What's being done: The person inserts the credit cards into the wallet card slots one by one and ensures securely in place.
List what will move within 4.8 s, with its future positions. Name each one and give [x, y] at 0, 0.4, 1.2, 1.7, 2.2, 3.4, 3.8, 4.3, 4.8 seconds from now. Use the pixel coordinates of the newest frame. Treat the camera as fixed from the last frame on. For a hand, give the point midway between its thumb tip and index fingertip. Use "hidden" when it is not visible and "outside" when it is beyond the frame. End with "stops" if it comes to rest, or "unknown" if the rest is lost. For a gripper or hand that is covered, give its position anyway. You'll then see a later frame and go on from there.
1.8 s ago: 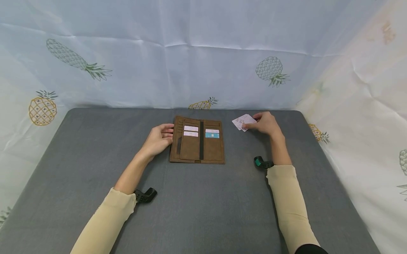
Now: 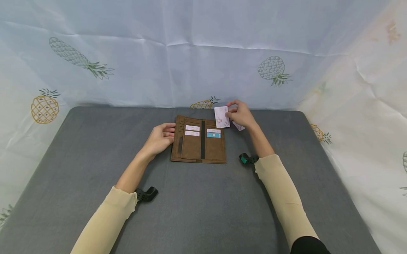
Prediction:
pink patterned card: [222, 117] [216, 117] [214, 118] [215, 120] [214, 122] [214, 127] stops
right hand: [227, 109] [221, 109] [218, 111] [219, 113] [218, 117] [218, 126] [218, 127] [225, 121] [242, 118]

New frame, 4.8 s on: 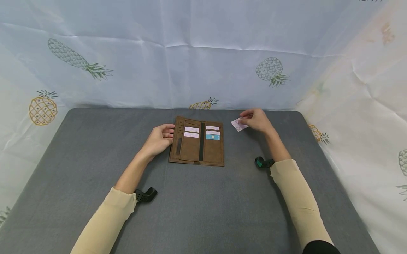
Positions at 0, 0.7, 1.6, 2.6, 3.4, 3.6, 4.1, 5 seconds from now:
pink patterned card: [241, 123] [242, 123] [236, 115] [201, 116] [193, 117] [193, 117] [193, 118] [193, 124]
right hand: [240, 119] [245, 119] [237, 109] [199, 108] [191, 111] [191, 111] [193, 114] [192, 124]

